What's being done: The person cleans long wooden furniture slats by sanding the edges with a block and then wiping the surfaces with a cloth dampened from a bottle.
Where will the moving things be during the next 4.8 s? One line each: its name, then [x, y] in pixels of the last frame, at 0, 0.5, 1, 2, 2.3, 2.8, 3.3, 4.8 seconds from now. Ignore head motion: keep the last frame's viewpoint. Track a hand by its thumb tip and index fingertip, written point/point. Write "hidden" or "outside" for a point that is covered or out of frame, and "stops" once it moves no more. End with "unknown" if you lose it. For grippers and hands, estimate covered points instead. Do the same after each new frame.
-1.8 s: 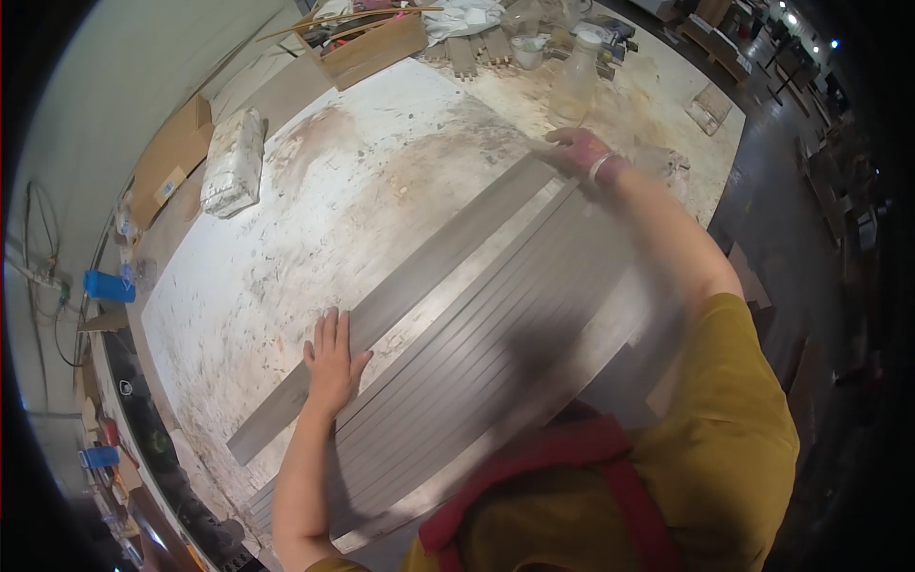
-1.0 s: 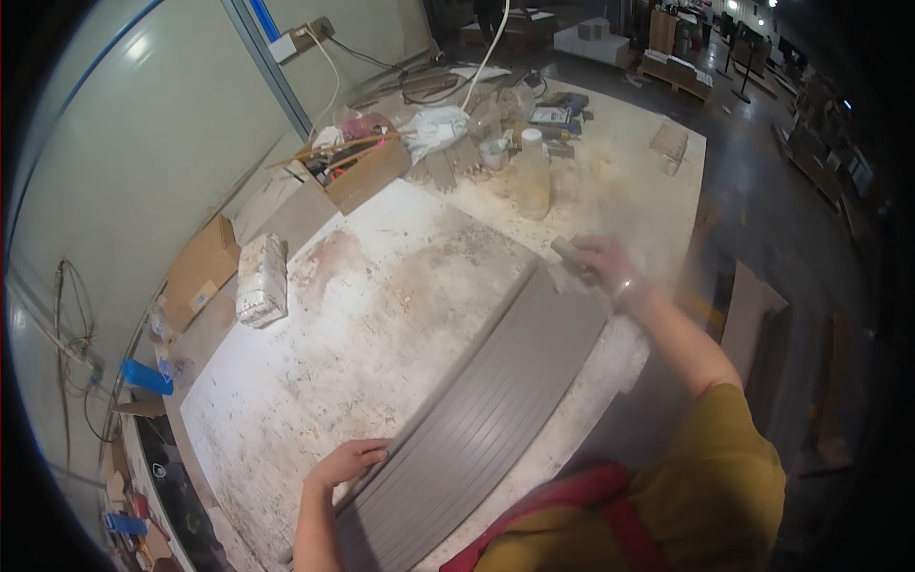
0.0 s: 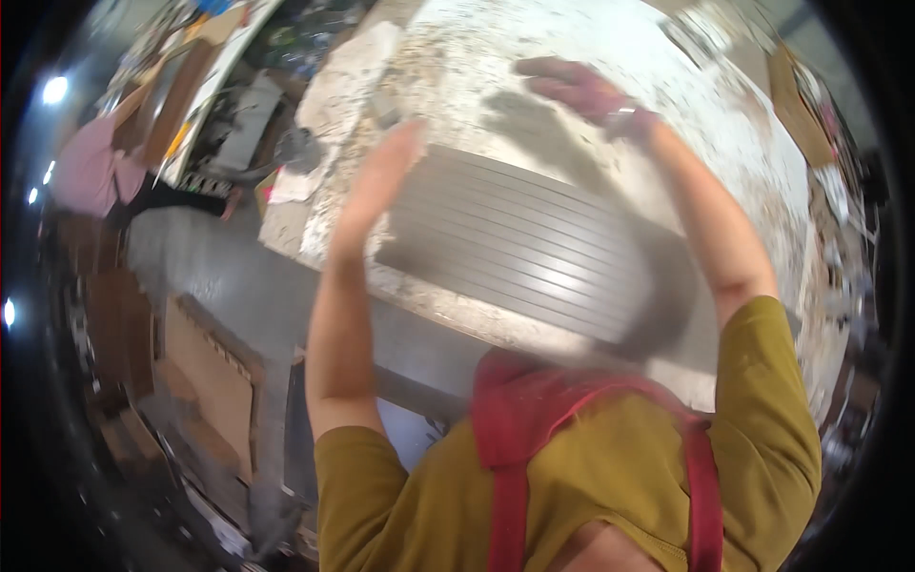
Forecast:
bundle of grey wooden slats: [550, 283] [623, 310] [643, 322] [681, 342] [690, 346] [663, 332] [725, 345] [725, 345]
bundle of grey wooden slats: [565, 226] [641, 261] [662, 272] [702, 298] [714, 303] [688, 284] [751, 313] [751, 313]
stained white cloth: [800, 393] [800, 393] [800, 393] [800, 393] [800, 393] [800, 393] [800, 393] [816, 406]
left hand: [418, 144]/[426, 127] [367, 145]/[400, 138] [376, 126]/[397, 132] [383, 136]/[395, 130] [345, 146]/[360, 140] [348, 177]/[360, 178] [396, 116]/[385, 98] unknown
right hand: [545, 88]/[535, 73] [788, 312]/[789, 302] [794, 325]/[797, 315] [794, 371]/[780, 355] [801, 366]/[786, 346] [801, 340]/[796, 325] [771, 387]/[780, 381] [829, 445]/[834, 428]

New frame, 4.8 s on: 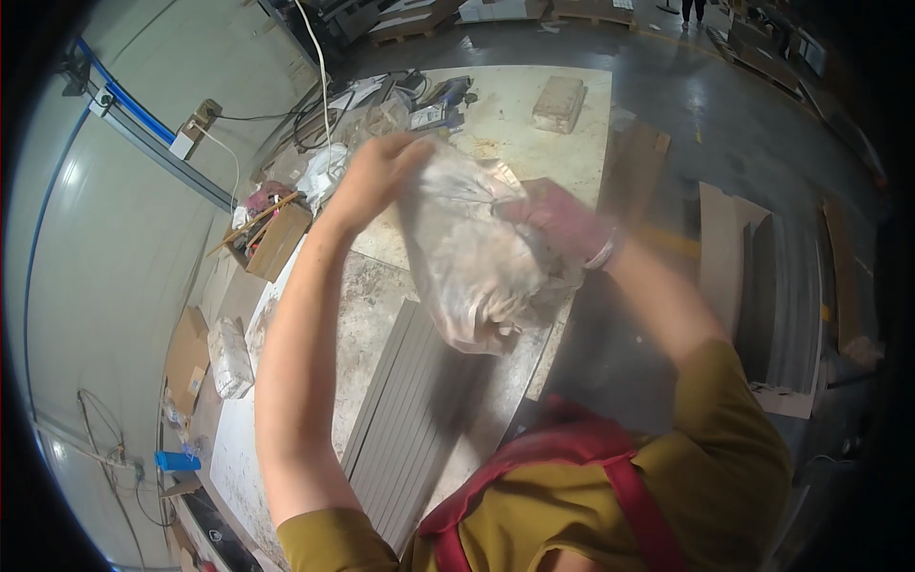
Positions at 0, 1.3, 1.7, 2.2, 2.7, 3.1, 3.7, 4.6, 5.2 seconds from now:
stained white cloth: [475, 250] [523, 251] [529, 273] [495, 280] [511, 284] [529, 283] [525, 289] [513, 273] [554, 295]
clear plastic bottle: [401, 211] [401, 211] [394, 199] [447, 257] [447, 275] [426, 280] [437, 263] [431, 214] [401, 223]
left hand: [430, 149]/[421, 158] [375, 237]/[374, 232] [411, 212]/[380, 200] [431, 275]/[435, 242] [428, 285]/[442, 255] [413, 278]/[428, 256] [428, 260]/[442, 241] [425, 241]/[415, 210] [364, 283]/[339, 267]
right hand: [503, 213]/[486, 197] [534, 238]/[520, 242] [538, 257]/[525, 254] [505, 257]/[513, 228] [528, 258]/[511, 251] [546, 249]/[523, 242] [545, 255]/[520, 249] [546, 242]/[525, 243] [588, 270]/[566, 264]

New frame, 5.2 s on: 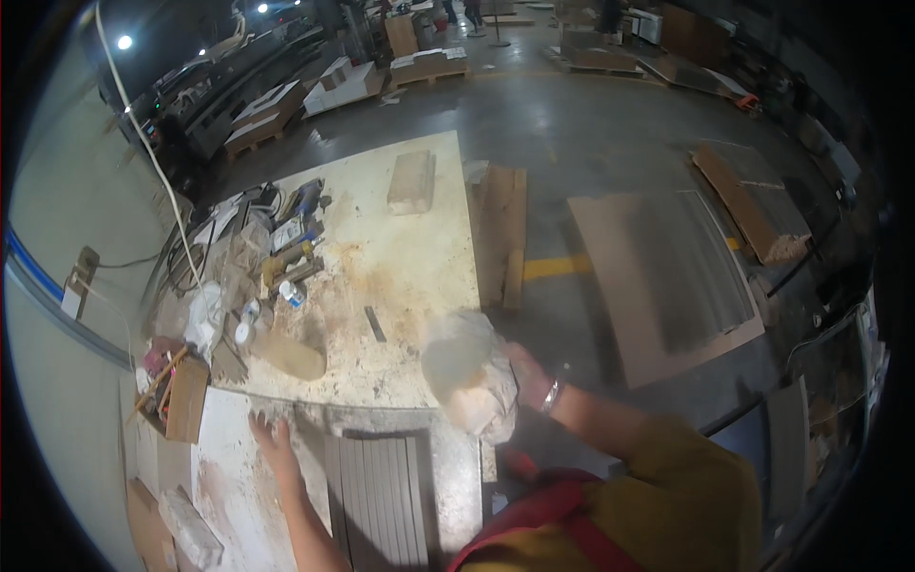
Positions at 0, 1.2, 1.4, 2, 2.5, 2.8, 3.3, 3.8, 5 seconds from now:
stained white cloth: [469, 375] [369, 459] [349, 438] [347, 453] [362, 462] [369, 426] [383, 473] outside [378, 566]
left hand: [281, 426]/[251, 415] outside outside outside outside outside outside outside outside
right hand: [493, 342]/[469, 344] [345, 456]/[331, 444] [353, 461]/[335, 449] [356, 465]/[343, 459] [368, 482]/[363, 469] [393, 456]/[379, 443] [404, 509]/[390, 496] outside outside

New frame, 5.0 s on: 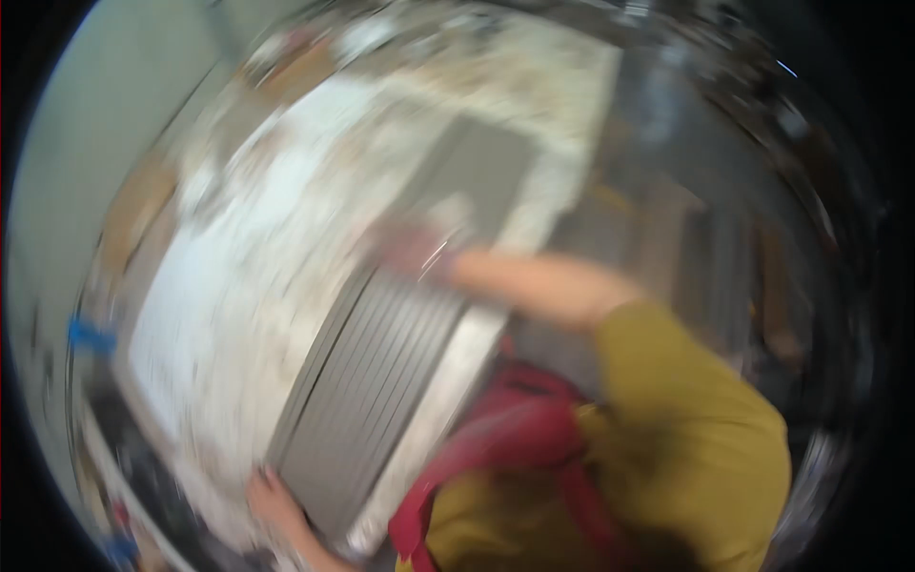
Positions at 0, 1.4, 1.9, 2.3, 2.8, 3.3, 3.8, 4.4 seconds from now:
stained white cloth: [422, 232] [254, 476] [254, 451] [325, 503] [297, 483] [281, 444] [306, 411] [368, 263]
left hand: [271, 473]/[259, 473] [259, 522]/[249, 493] [261, 517]/[250, 492] [257, 504]/[253, 480] [271, 502]/[255, 493] [270, 501]/[254, 495] [267, 504]/[256, 494] [259, 495]/[257, 484]
right hand: [347, 327]/[349, 311] [271, 500]/[262, 496] [262, 479]/[245, 476] [352, 536]/[335, 534] [310, 508]/[296, 507] [296, 475]/[281, 478] [317, 434]/[295, 438] [370, 321]/[358, 322]

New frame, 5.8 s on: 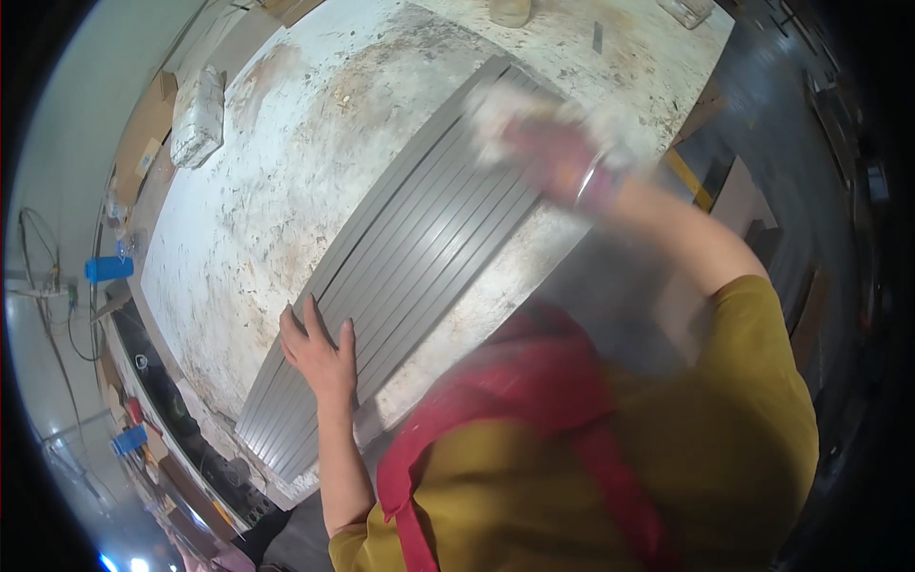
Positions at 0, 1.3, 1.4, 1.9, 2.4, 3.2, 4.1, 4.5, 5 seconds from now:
bundle of grey wooden slats: [429, 279] [429, 279] [429, 279] [429, 279] [445, 274] [435, 293] [450, 308] [472, 321] [462, 326]
bundle of grey wooden slats: [383, 243] [383, 243] [383, 243] [383, 243] [398, 237] [343, 297] stops
stained white cloth: [515, 122] [419, 268] [431, 231] [450, 14] [443, 42] stops
left hand: [347, 327]/[306, 300] [325, 326]/[292, 309] [320, 328]/[288, 314] [321, 323]/[289, 302] [263, 403]/[241, 404] [276, 463]/[277, 451] [283, 465]/[288, 458] [278, 454]/[295, 459] [259, 462]/[279, 455]
right hand: [497, 160]/[488, 156] [420, 293]/[406, 277] [429, 245]/[414, 230] [469, 14]/outside [564, 80]/[536, 82] [599, 72]/[575, 73] [617, 80]/[602, 81] [589, 73]/[599, 102] [583, 77]/[598, 95]

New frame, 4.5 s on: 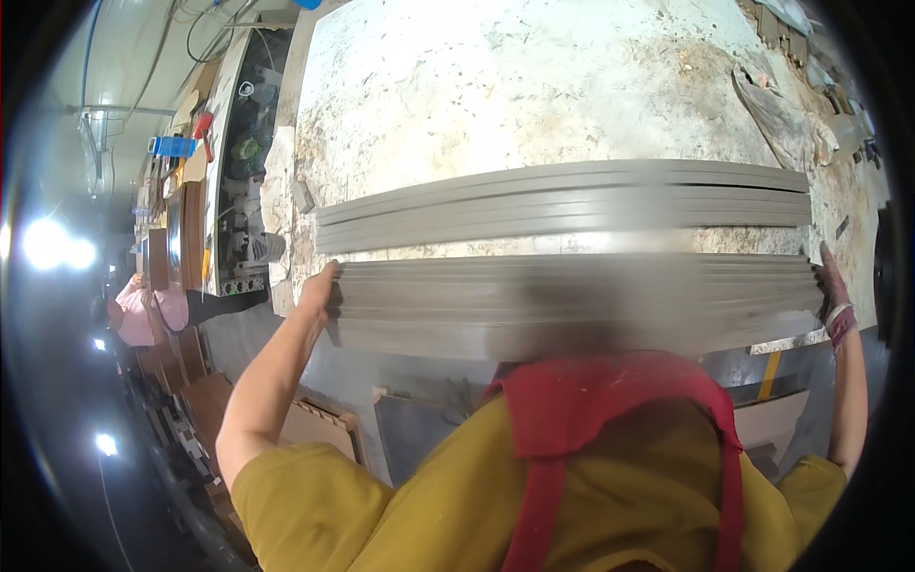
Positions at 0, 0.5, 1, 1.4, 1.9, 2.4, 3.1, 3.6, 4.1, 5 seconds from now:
bundle of grey wooden slats: [572, 197] [572, 197] [556, 203] [557, 208] [593, 211] [541, 208] [568, 210] [569, 195] [598, 179] [598, 179]
stained white cloth: [779, 122] [779, 122] [779, 122] [779, 122] [774, 114] [628, 168] [401, 204] [787, 126] [864, 229] [837, 260]
clear plastic bottle: [846, 132] [846, 132] [846, 132] [846, 132] [846, 132] [846, 132] [846, 132] hidden hidden [856, 200]
left hand: [332, 263]/[338, 278] [309, 256]/[328, 262] [414, 243]/[409, 179] [414, 241]/[411, 185] [412, 238]/[407, 178] [399, 242]/[393, 183] [407, 232]/[399, 178] [406, 238]/[396, 179] [429, 194]/[425, 140] [831, 178]/[849, 165]
right hand: [823, 249]/[806, 268] [812, 241]/[806, 261] [713, 234]/[701, 155] [702, 231]/[693, 155] [773, 121]/[789, 100] [648, 192]/[622, 161] [429, 203]/[414, 194] [804, 95]/[799, 88] unknown

